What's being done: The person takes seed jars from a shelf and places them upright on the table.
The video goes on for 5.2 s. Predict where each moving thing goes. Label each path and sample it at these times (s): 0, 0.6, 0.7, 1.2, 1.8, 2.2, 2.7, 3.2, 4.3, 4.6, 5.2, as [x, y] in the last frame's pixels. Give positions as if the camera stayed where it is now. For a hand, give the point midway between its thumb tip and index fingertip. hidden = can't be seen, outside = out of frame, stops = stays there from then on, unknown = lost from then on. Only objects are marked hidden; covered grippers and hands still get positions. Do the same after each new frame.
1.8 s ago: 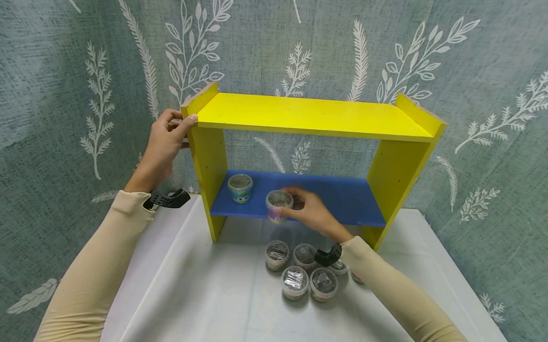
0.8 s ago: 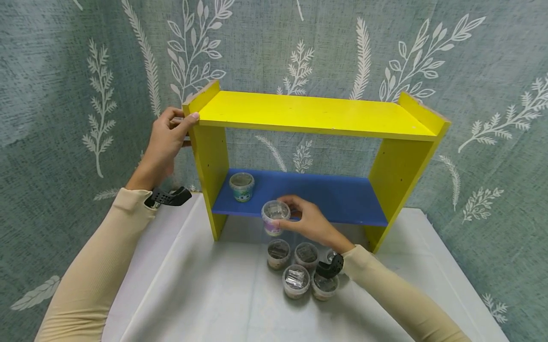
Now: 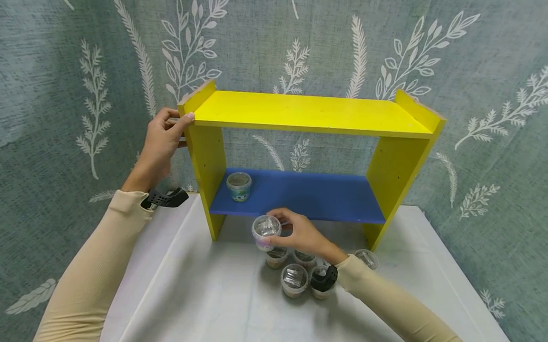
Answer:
seed jar with purple label: [266, 232] [263, 243] [262, 245] [262, 253] [263, 263] [263, 267] [264, 271] [265, 275] stops
right hand: [260, 228] [255, 239] [255, 241] [254, 250] [255, 260] [255, 264] [255, 268] [257, 272] [256, 270] [253, 258] [248, 235]

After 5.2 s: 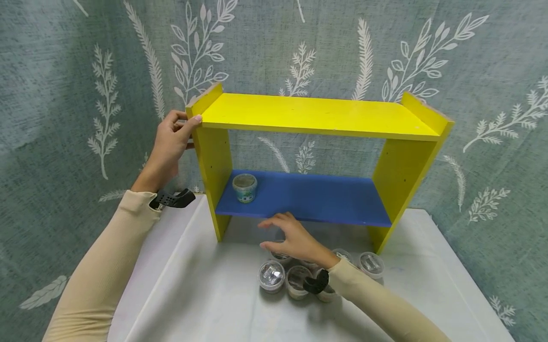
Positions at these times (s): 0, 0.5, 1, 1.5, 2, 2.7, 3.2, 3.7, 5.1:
seed jar with teal label: [245, 188] [245, 188] [245, 188] [245, 188] [245, 188] [244, 187] [245, 188] [247, 190] [248, 205]
right hand: [254, 236] [248, 211] [248, 194] [246, 182] [242, 179] [238, 181] [239, 184] [241, 184] [241, 199]

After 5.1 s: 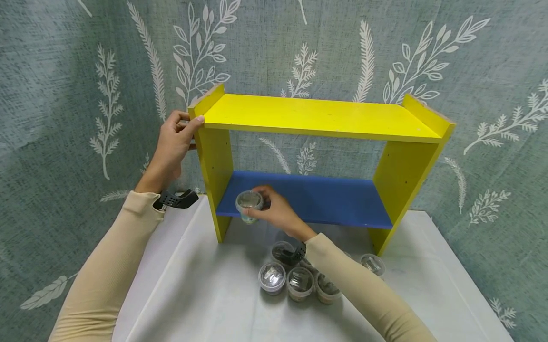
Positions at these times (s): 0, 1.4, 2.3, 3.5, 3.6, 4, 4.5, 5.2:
seed jar with teal label: [249, 206] [242, 230] [240, 247] [244, 263] [245, 264] [247, 265] stops
right hand: [243, 200] [235, 224] [233, 244] [237, 260] stops

